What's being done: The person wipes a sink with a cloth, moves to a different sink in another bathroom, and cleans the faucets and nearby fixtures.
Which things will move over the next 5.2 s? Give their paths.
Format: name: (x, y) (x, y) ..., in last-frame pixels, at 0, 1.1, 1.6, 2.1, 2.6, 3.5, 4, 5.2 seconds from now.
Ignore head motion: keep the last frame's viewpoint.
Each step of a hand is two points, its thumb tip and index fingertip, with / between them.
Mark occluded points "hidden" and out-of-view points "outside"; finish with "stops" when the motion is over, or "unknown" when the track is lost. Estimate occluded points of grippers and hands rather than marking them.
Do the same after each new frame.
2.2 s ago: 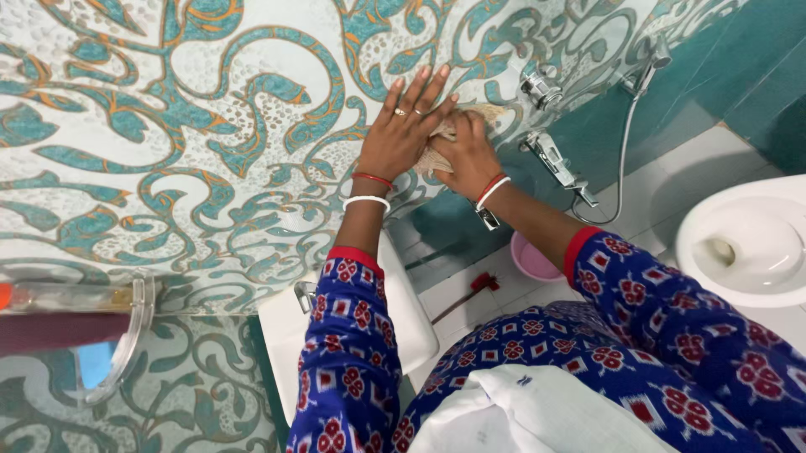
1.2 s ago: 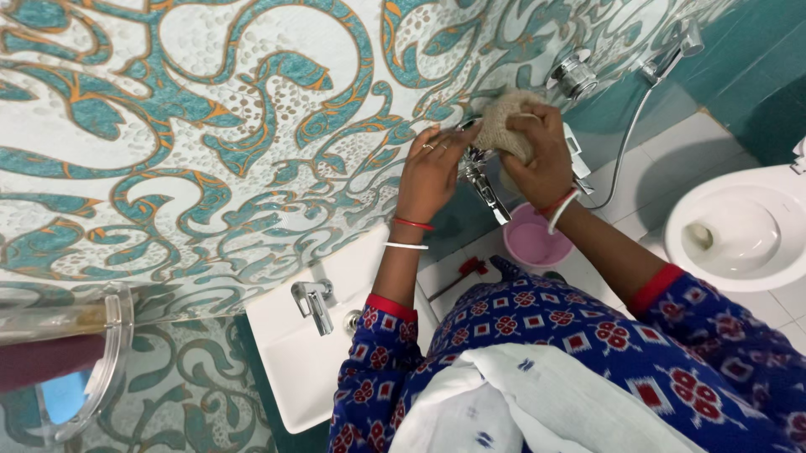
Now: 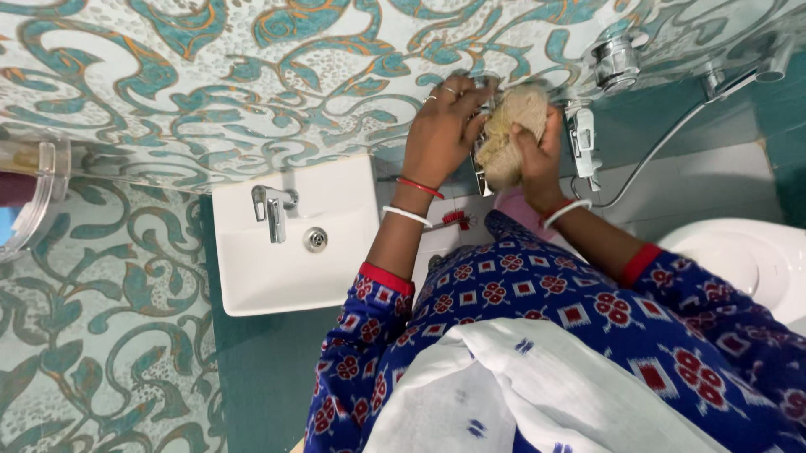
beige burlap cloth: (511, 132) (477, 148) (499, 144) (503, 159) (511, 174) (537, 197) (623, 83) (632, 64)
left hand: (483, 120)/(488, 92) (483, 126)/(492, 94) (483, 125)/(493, 93) (485, 125)/(493, 99) (483, 126)/(493, 99) (486, 123)/(496, 96) (486, 123)/(491, 101) (586, 99)/(584, 74)
right hand: (515, 134)/(524, 115) (470, 177)/(461, 169) (494, 151)/(497, 131) (480, 201)/(473, 184) (492, 204)/(491, 181) (535, 202)/(548, 180) (618, 70)/(642, 42) (576, 99)/(579, 76)

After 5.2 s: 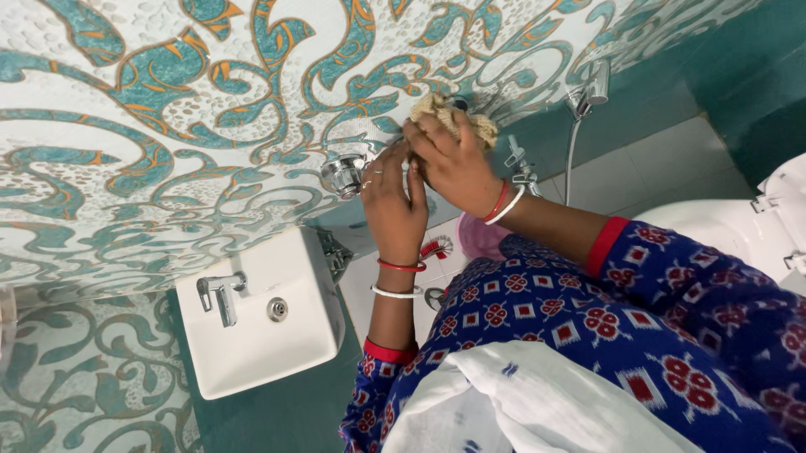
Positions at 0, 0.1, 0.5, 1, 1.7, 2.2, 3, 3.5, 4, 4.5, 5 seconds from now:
beige burlap cloth: (456, 122) (456, 129) (489, 146) (493, 137) (488, 182) (494, 213) (491, 162) (479, 186) (500, 186) (487, 195) (553, 301)
left hand: (414, 165)/(406, 146) (403, 167)/(402, 151) (426, 181)/(421, 155) (463, 150)/(463, 119) (463, 159)/(475, 131) (464, 160)/(477, 134) (462, 158)/(473, 134) (462, 161)/(471, 138) (460, 160)/(472, 138) (454, 170)/(476, 136) (453, 160)/(472, 136)
right hand: (421, 160)/(416, 141) (424, 171)/(418, 152) (482, 170)/(474, 165) (493, 141)/(494, 113) (493, 201)/(482, 181) (506, 233)/(487, 215) (496, 182)/(493, 158) (475, 166)/(465, 158) (493, 218)/(493, 189) (463, 224)/(463, 218) (547, 310)/(545, 297)

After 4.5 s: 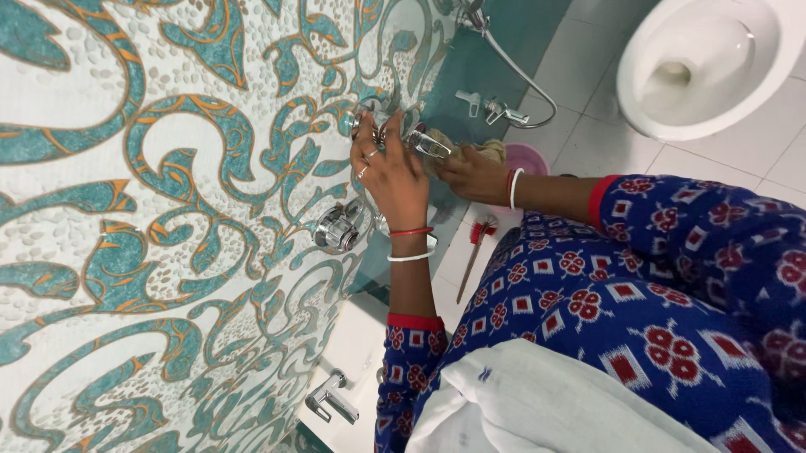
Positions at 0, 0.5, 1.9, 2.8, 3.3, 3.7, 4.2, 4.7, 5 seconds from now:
beige burlap cloth: (463, 151) (603, 188) (791, 47) (556, 16) (553, 56) (559, 12) outside outside (688, 153)
chrome bidet sprayer with hose: (475, 13) (475, 13) (456, 13) hidden hidden hidden hidden (596, 23) (656, 241)
left hand: (407, 154)/(397, 114) (400, 147)/(394, 116) (478, 17)/(451, 14) (569, 59)/(534, 37) (561, 90)/(530, 72) (543, 34)/(520, 28) outside (609, 44)/(589, 13) (721, 229)/(652, 174)
right hand: (464, 189)/(461, 185) (604, 200)/(593, 190) (789, 58)/(782, 32) (600, 51)/(565, 32) (581, 65)/(540, 47) (581, 48)/(559, 26) (620, 13)/outside outside (764, 197)/(696, 159)

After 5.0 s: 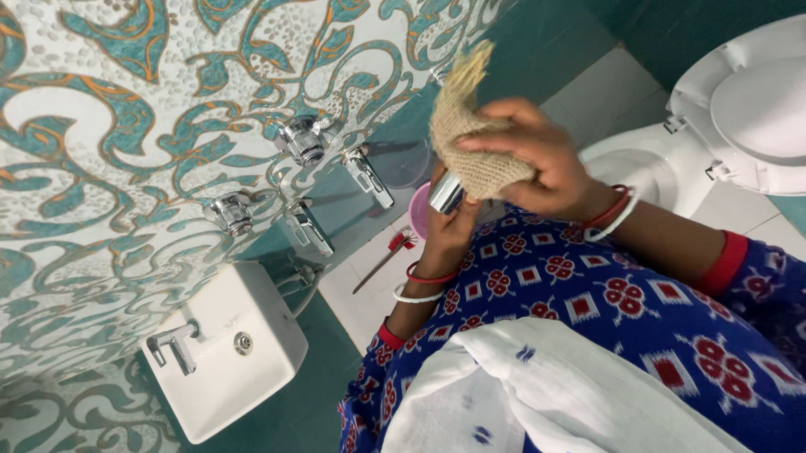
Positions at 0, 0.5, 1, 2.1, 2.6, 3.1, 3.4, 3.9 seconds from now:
beige burlap cloth: (476, 141) outside outside (572, 362) (562, 287) (518, 200) (481, 125) (530, 80)
chrome bidet sprayer with hose: (447, 193) outside outside (558, 380) (420, 442) (383, 269) (437, 144) (495, 118)
left hand: (474, 194)/(469, 157) outside outside/(522, 444) (585, 400)/(564, 357) (459, 447)/(426, 389) (404, 255)/(394, 236) (441, 149)/(436, 126) (480, 133)/(487, 106)
right hand: (500, 185)/(477, 145) outside outside/(512, 441) (572, 405)/(543, 308) (562, 294)/(561, 277) (524, 212)/(520, 194) (483, 142)/(480, 90) (527, 88)/(522, 53)

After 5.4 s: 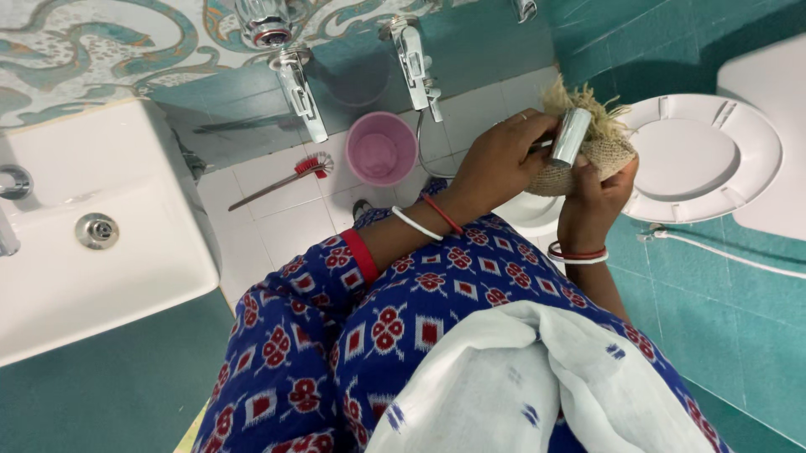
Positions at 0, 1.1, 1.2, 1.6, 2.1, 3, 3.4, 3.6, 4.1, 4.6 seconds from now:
beige burlap cloth: (592, 145) (600, 64) (588, 76) (527, 87) (599, 96) (599, 82) outside (595, 50) (623, 47) (543, 49)
chrome bidet sprayer with hose: (569, 137) (596, 61) (597, 42) (597, 8) outside outside stops
left hand: (547, 150)/(555, 128) (570, 76)/(577, 53) (567, 73)/(577, 44) (565, 50)/(565, 19) outside (529, 21)/outside (527, 29)/(521, 3) (529, 54)/(527, 35) (616, 73)/(604, 53) (535, 32)/(533, 45)
right hand: (581, 154)/(608, 129) (590, 92)/(610, 41) (570, 80)/(586, 36) (512, 105)/(519, 73) (596, 96)/(597, 78) (610, 65)/(611, 45) (586, 5)/outside (609, 44)/(612, 6) (670, 52)/(631, 5) (596, 62)/(603, 37)

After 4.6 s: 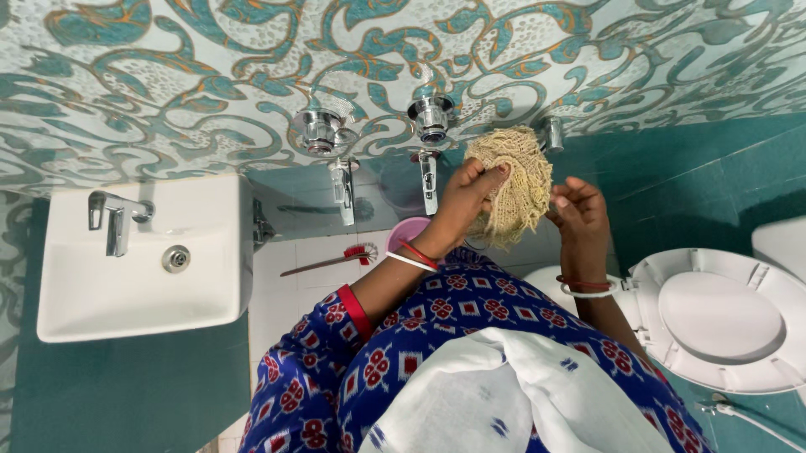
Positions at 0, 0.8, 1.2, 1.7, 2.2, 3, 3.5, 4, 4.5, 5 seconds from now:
beige burlap cloth: (510, 182) (506, 255) (522, 255) (522, 267) (513, 264) (587, 278) (637, 287) (608, 277) (449, 292) (474, 261)
left hand: (502, 171)/(504, 179) (480, 230)/(470, 224) (502, 268)/(501, 234) (475, 243)/(471, 229) (472, 247)/(491, 220) (493, 281)/(509, 238) (495, 272)/(535, 240) (482, 243)/(469, 251) (464, 289)/(473, 281) (370, 226)/(374, 225)
right hand: (561, 199)/(571, 182) (567, 236)/(563, 234) (556, 215)/(543, 215) (592, 237)/(579, 233) (581, 257)/(589, 255) unknown

